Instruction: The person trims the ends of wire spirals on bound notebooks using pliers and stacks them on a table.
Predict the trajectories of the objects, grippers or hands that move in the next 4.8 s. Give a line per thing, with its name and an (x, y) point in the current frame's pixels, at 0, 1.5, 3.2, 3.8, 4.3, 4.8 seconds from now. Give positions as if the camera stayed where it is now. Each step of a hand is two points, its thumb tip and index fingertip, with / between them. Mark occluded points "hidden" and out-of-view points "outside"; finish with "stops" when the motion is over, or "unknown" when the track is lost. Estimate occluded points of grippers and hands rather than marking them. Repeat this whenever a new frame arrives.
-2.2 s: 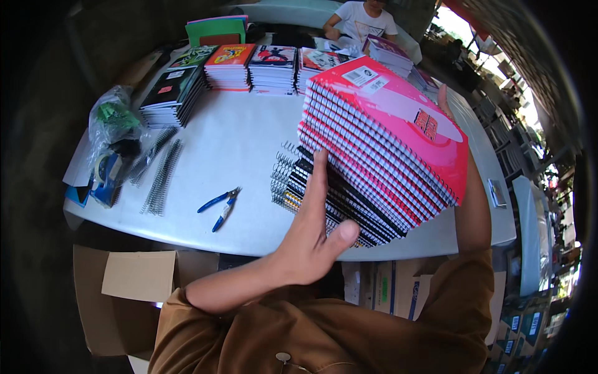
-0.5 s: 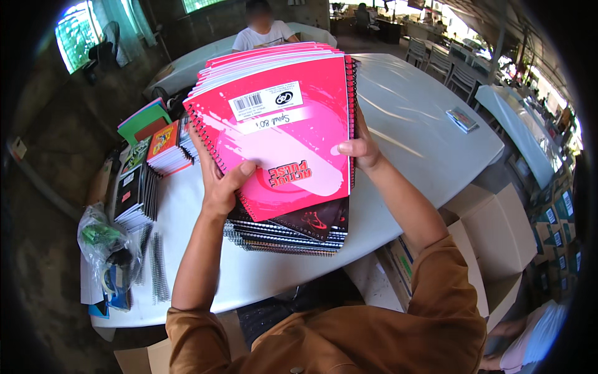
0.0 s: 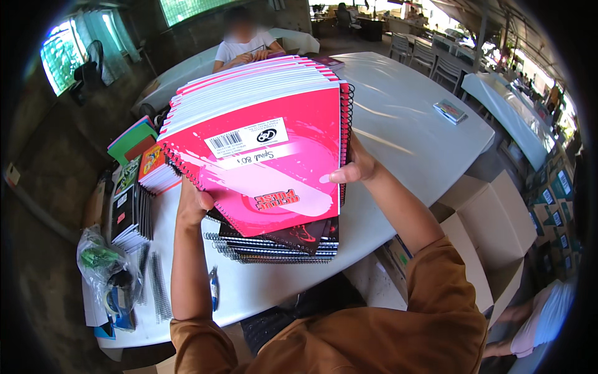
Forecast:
stack of pink spiral notebooks: (263, 150) (203, 331) (160, 200) (161, 198) (159, 197) (154, 197)
left hand: (202, 205)/(210, 145) (203, 372)/(175, 341) (154, 231)/(147, 231) (115, 236)/(123, 239) (122, 225)/(125, 239) (159, 218)/(148, 230)
right hand: (335, 179)/(312, 115) (214, 277)/(208, 300) (173, 173)/(192, 164) (178, 230)/(182, 199) (175, 227)/(181, 196) (204, 187)/(212, 170)

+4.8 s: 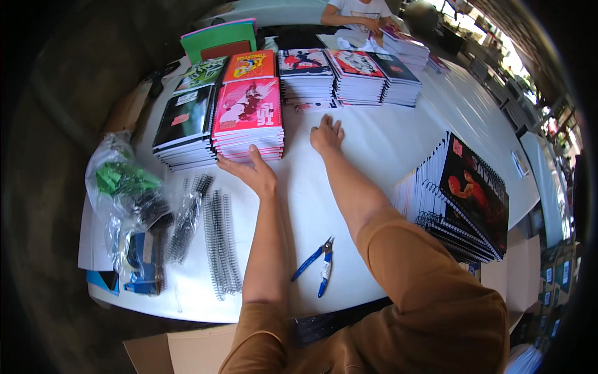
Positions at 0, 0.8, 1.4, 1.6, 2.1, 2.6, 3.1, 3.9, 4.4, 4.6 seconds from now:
blue-handled cutting pliers: (320, 262) (320, 262) (320, 262) (320, 262) (320, 262) (320, 262) (320, 262) (320, 262) (324, 251) (383, 280)
left hand: (250, 148)/(219, 158) (256, 144)/(218, 151) (265, 140)/(226, 145) (243, 146)/(211, 150) (255, 174)/(231, 176) (276, 183)/(268, 175) (273, 183)/(264, 175) (289, 185)/(283, 178) (327, 256)/(321, 253) (371, 266)/(393, 267)
right hand: (306, 129)/(320, 114) (299, 109)/(324, 102) (308, 134)/(321, 123) (321, 255)/(348, 195) (459, 162)/(459, 152) (380, 123)/(392, 110) (365, 120)/(368, 106) (434, 151)/(419, 144) (432, 210)/(417, 149) (418, 224)/(393, 201)

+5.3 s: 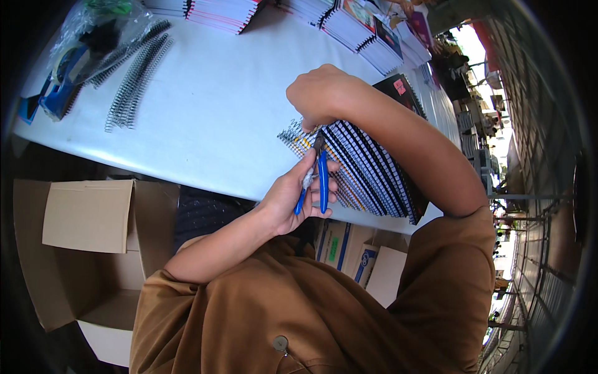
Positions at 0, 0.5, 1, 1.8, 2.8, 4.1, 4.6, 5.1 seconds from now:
blue-handled cutting pliers: (316, 171) (313, 172) (318, 171) (323, 170) (342, 169) (367, 172) stops
bunch of black wire spiral offcuts: hidden hidden hidden (324, 102) (328, 95) (342, 92) (341, 99) (340, 105)
left hand: (307, 150)/(337, 168) (308, 152)/(328, 176) (309, 149)/(332, 177) (313, 146)/(334, 177) (326, 140)/(347, 172) (345, 143)/(369, 178) (342, 140)/(373, 172) (336, 138)/(374, 174)
right hand: (312, 126)/(317, 110) (317, 122)/(316, 115) (317, 121)/(319, 111) (334, 123)/(327, 110) (331, 109)/(328, 98) (340, 104)/(339, 90) (339, 98)/(344, 87) (330, 93)/(332, 87)

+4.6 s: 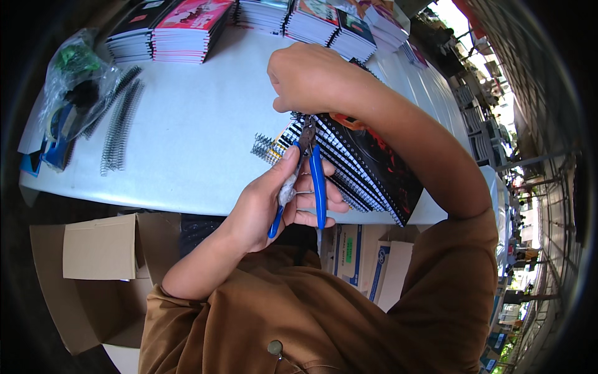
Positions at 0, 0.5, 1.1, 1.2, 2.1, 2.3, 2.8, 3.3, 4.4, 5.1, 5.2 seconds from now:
blue-handled cutting pliers: (304, 173) (300, 175) (297, 163) (296, 161) (305, 167) (299, 150) (291, 176) (292, 161) (279, 180) (279, 162) (274, 179)
bunch of black wire spiral offcuts: (287, 103) (287, 109) (284, 109) (285, 109) (290, 94) (290, 93) (299, 77) (307, 73) stops
right hand: (286, 103)/(290, 90) (273, 100)/(277, 94) (271, 97)/(278, 90) (272, 98)/(278, 90) (276, 77)/(280, 68) (279, 74)/(282, 66) (289, 59)/(291, 54) (300, 55)/(297, 47) (305, 54)/(302, 47) stops

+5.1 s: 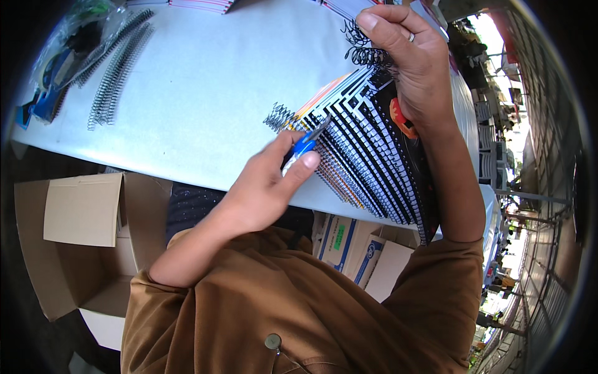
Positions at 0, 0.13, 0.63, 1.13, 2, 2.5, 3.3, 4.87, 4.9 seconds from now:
stack of black basketball-cover spiral notebooks: (381, 150) (381, 150) (381, 150) (381, 150) (381, 150) (381, 150) (381, 150) (389, 128) (390, 129)
blue-handled cutting pliers: (304, 146) (294, 166) (292, 165) (300, 144) (290, 146) (280, 152) (204, 92) stops
bunch of black wire spiral offcuts: (364, 49) (367, 48) (368, 48) (370, 48) (369, 47) (368, 47) (315, 43) hidden hidden
left hand: (308, 148)/(310, 148) (283, 133)/(322, 162) (276, 132)/(322, 162) (294, 141)/(309, 153) (283, 140)/(299, 162) (287, 157)/(274, 147) (298, 19)/(328, 11) (326, 97)/(316, 86) (329, 102)/(315, 87)

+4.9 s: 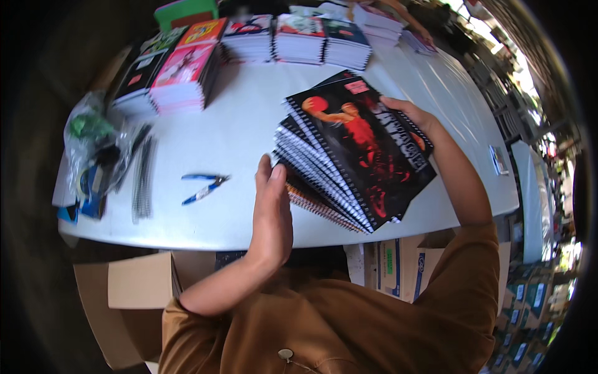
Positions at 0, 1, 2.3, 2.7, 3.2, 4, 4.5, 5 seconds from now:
stack of black basketball-cover spiral notebooks: (360, 151) (359, 147) (343, 123) (330, 128) (261, 58) (231, 70) (225, 72) (225, 72)
blue-handled cutting pliers: (206, 185) (206, 185) (206, 185) (206, 185) (206, 185) (206, 185) (206, 185) (232, 222)
left hand: (266, 169)/(270, 155) (250, 126)/(282, 107) (289, 179)/(284, 123) (293, 200)/(302, 171) (233, 67)/(243, 70) (221, 92)/(202, 100) (219, 196)/(203, 167) (235, 217)/(252, 206)
right hand: (377, 96)/(363, 113) (415, 145)/(392, 70) (372, 170)/(382, 115) (358, 196)/(356, 140) (289, 68)/(280, 74) (246, 67)/(244, 74) (242, 133)/(246, 105) (274, 198)/(271, 183)

